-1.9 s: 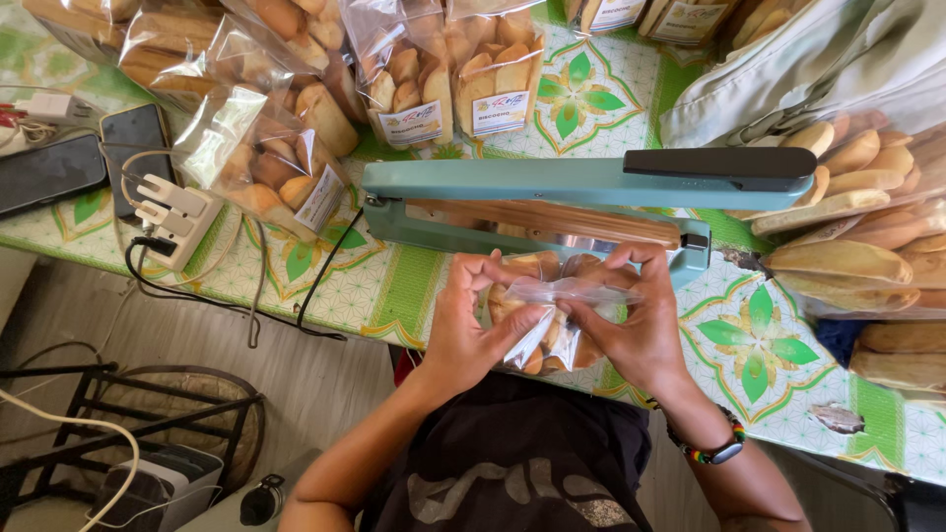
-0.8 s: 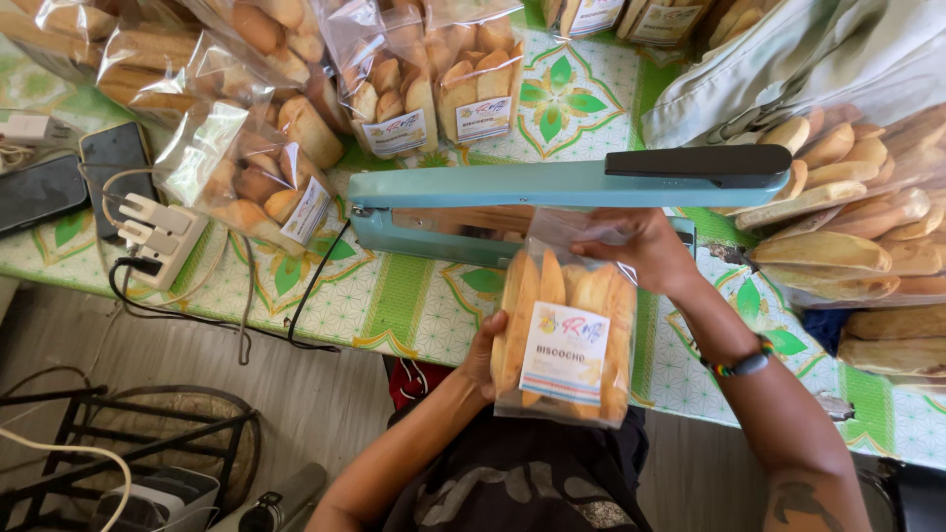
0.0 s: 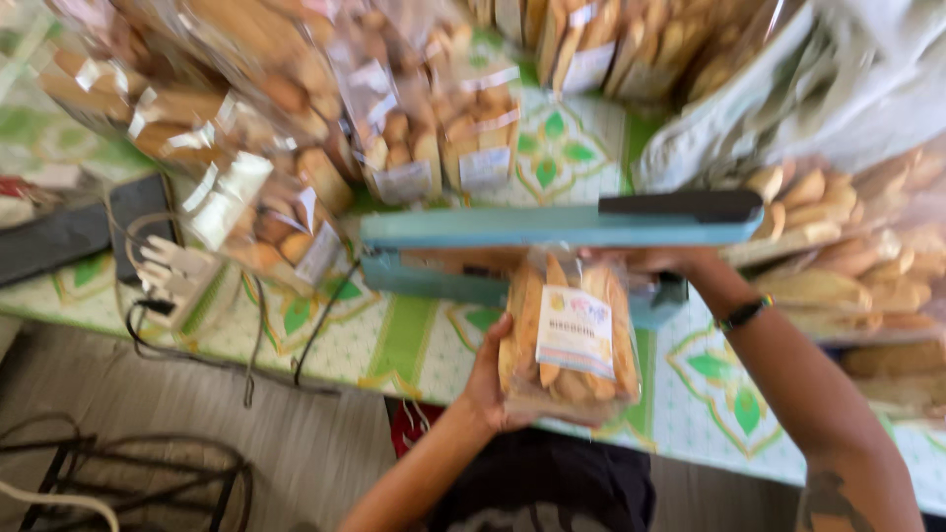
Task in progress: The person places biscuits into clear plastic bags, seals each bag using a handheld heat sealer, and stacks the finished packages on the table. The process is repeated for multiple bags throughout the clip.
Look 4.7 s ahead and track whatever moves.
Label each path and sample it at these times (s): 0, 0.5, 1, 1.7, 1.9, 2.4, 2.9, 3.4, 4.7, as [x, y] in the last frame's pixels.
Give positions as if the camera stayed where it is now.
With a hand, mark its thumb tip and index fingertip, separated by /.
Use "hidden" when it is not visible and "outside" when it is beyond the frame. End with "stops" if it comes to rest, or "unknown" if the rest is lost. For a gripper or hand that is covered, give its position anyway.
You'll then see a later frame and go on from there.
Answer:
teal heat sealer: [540, 248] [529, 261] [524, 265] stops
right hand: [624, 217]/[615, 222] [617, 200]/[627, 206] [563, 240]/[564, 243] [560, 238]/[561, 241] [558, 238]/[562, 243] [555, 237]/[567, 242] [555, 237]/[573, 248] [557, 238]/[571, 245] [562, 243]/[562, 241]

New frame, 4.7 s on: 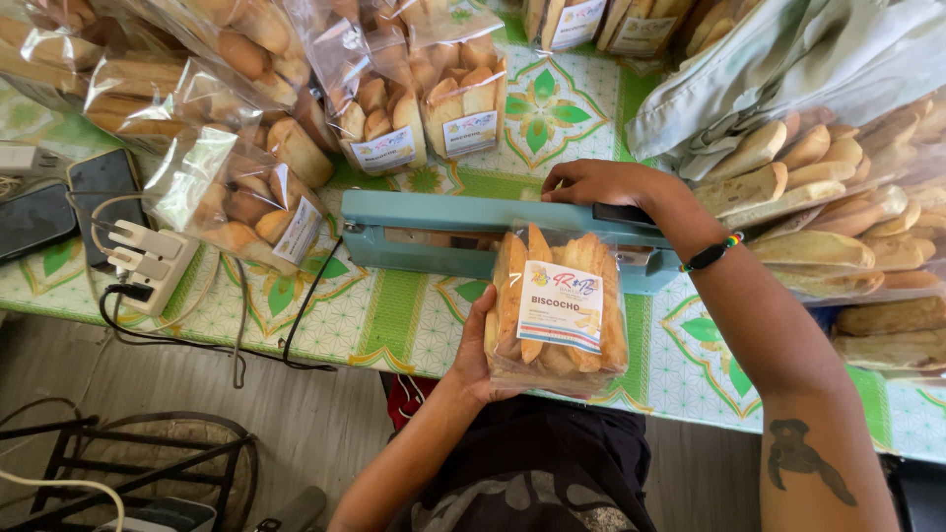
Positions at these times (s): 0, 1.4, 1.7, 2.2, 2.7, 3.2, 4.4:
teal heat sealer: [510, 231] [529, 221] stops
clear labelled bag of biscuits: [559, 310] [515, 329] [513, 333] [521, 337] [517, 357] [532, 375] [522, 53]
left hand: [484, 285]/[560, 288] [502, 321]/[494, 311] [487, 310]/[483, 311] [533, 329]/[488, 245] [531, 333]/[504, 255] [541, 342]/[530, 275] [402, 252]/[386, 222]
right hand: [548, 202]/[548, 199] [568, 313]/[563, 301] [585, 314]/[589, 298] [553, 316]/[546, 262] [537, 322]/[547, 321] [574, 326]/[580, 311] outside

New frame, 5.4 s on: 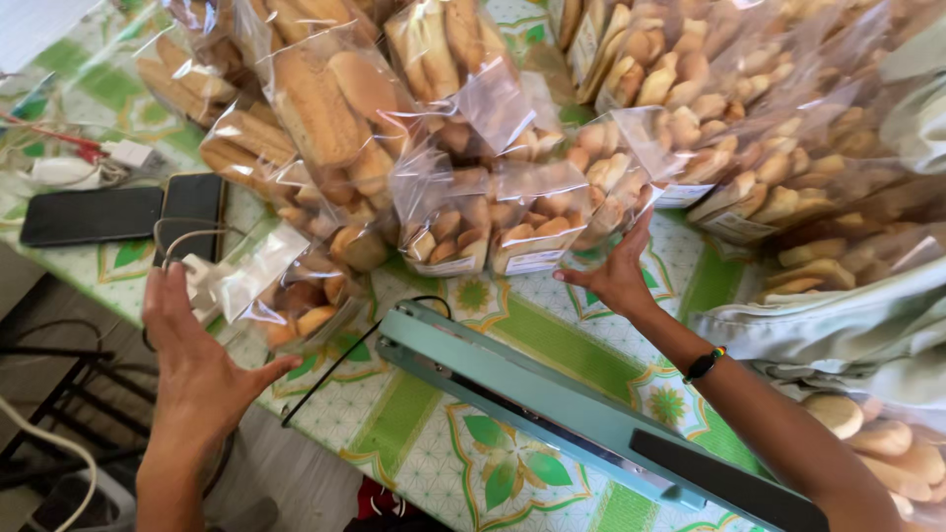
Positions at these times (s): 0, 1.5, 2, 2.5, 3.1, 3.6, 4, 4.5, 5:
clear labelled bag of biscuits: [612, 177] [614, 79] stops
sealed bag of biscuits: [288, 288] [343, 175] [351, 172] [314, 312] [336, 291] [346, 171] [374, 118] [367, 102] [367, 102]
sealed bag of biscuits: [443, 222] [443, 222] [443, 222] [443, 222] [443, 222] [443, 222] [443, 222] [443, 222] [462, 94]
sealed bag of biscuits: [535, 219] [535, 219] [535, 219] [535, 219] [535, 219] [535, 219] [535, 219] [535, 219] [539, 134]
bunch of open biscuit bags: [613, 52] [613, 52] [613, 52] [592, 92] [635, 93] [776, 98] [619, 264] [598, 287] [546, 253]
left hand: [298, 363]/[171, 269] [377, 231]/[283, 160] [386, 235]/[287, 171] [369, 368]/[247, 327] [379, 356]/[276, 291] [394, 231]/[290, 186] [411, 175]/[332, 123] [459, 266]/[452, 233] [482, 128]/[505, 102]
right hand: [555, 278]/[654, 205] [582, 222]/[599, 165] unknown

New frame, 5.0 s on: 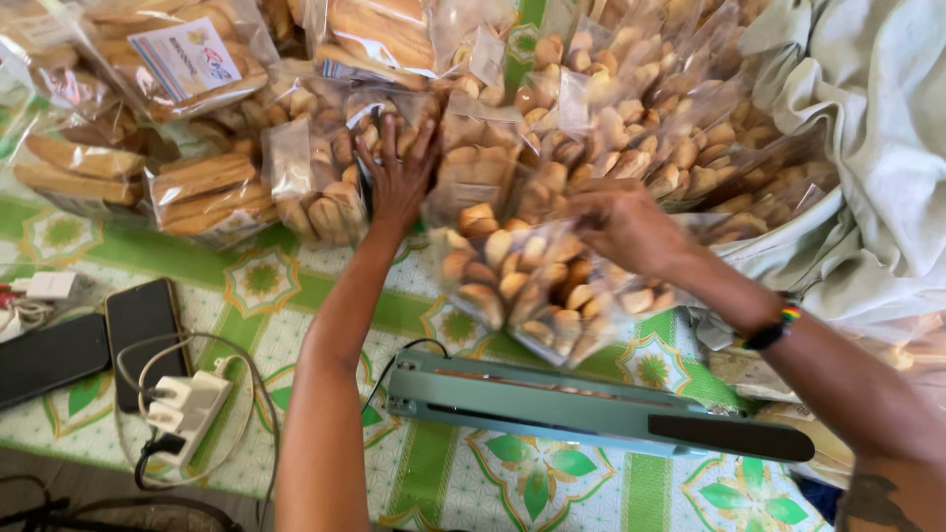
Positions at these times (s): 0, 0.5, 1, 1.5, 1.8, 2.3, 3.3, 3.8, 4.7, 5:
sealed bag of biscuits: [392, 133] [388, 109] [388, 109] [388, 109] [388, 109] [388, 109] [388, 109] [388, 109] [388, 109] hidden
sealed bag of biscuits: [476, 155] [468, 130] [468, 130] [468, 130] [468, 130] [468, 130] hidden hidden hidden hidden
bunch of open biscuit bags: [544, 281] [446, 258] [366, 288] [399, 369] stops
pair of open biscuit bags: [658, 148] [658, 148] [658, 148] [658, 148] [658, 148] [683, 198] [672, 294] [670, 274] [628, 346] [644, 287]
open bag of biscuits: hidden hidden hidden hidden [587, 29] [626, 112] [643, 145] [614, 226] stops
left hand: [420, 162]/[438, 134] [379, 68]/[388, 46] [296, 154]/[291, 104] [601, 55]/[575, 30] [610, 57]/[624, 22] [626, 96]/[626, 104] [549, 182]/[586, 98] unknown
right hand: [576, 230]/[562, 216] [452, 214]/[446, 215] [370, 233]/[355, 231] [661, 101]/[696, 33] [651, 113]/[670, 50] [682, 140]/[689, 137] [696, 222]/[700, 220] [689, 242]/[700, 190] [695, 356]/[704, 303] [803, 394]/[822, 338]

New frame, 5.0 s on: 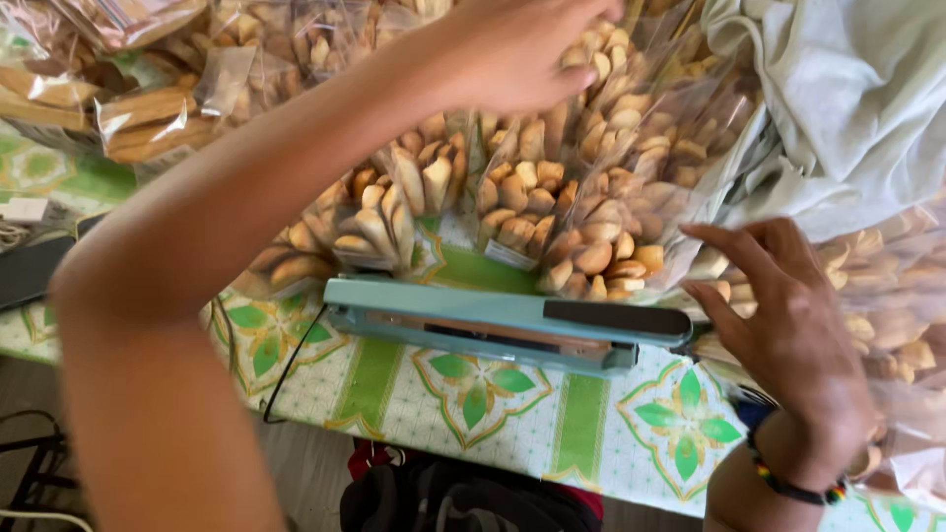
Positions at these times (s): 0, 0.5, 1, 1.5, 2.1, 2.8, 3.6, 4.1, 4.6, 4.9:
clear labelled bag of biscuits: [820, 288] [814, 309] [667, 420] outside [466, 521] outside outside outside outside [468, 511]
left hand: [592, 81]/[606, 20] [399, 394]/[384, 324] outside/[511, 468] outside/[446, 428] outside/[407, 485] outside/[448, 507] [411, 508]/[440, 486] outside [451, 522]/[458, 497] [440, 498]/[457, 481]
right hand: [681, 291]/[691, 226] [712, 261]/[712, 255] unknown

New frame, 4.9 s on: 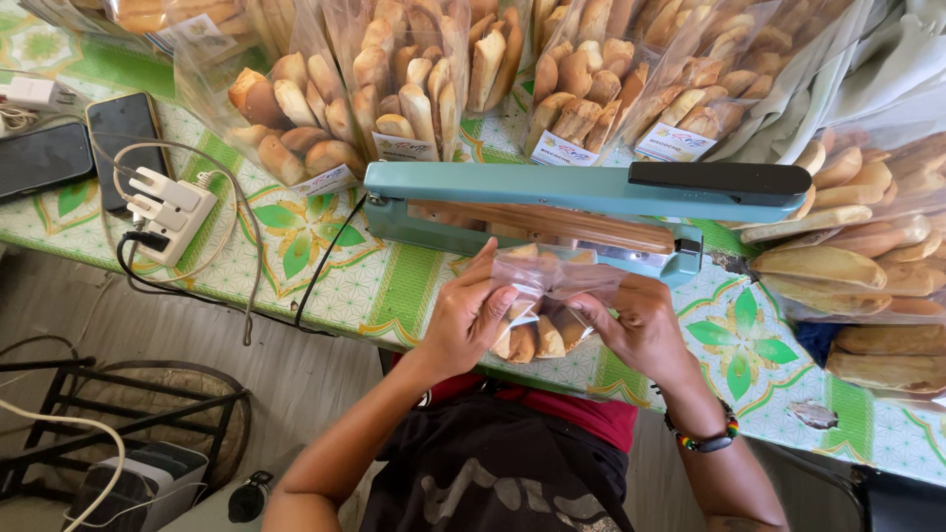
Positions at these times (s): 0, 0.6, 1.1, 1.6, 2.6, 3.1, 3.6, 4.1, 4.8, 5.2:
teal heat sealer: [562, 208] [562, 208] [562, 208] [562, 208] [562, 208] [562, 208] [562, 208] [559, 198] [527, 213] [526, 210]
clear labelled bag of biscuits: [544, 303] [536, 303] [540, 299] [535, 300] [557, 352] [575, 304] [569, 297] stops
left hand: [517, 292]/[531, 287] [527, 301]/[532, 290] [533, 300]/[524, 286] [527, 298]/[485, 273] [482, 333]/[557, 330] [503, 298]/[576, 294] [503, 285]/[570, 290] [498, 283]/[562, 287] [491, 275]/[559, 280] [495, 274]/[562, 279]
right hand: [574, 304]/[573, 295] [560, 305]/[555, 288] [559, 300]/[597, 282] [551, 298]/[590, 233] [594, 265]/[591, 257] [590, 229]/[584, 222] [590, 221]/[585, 189] [730, 114]/[712, 126] [567, 188]/[571, 190] [566, 189]/[570, 194]

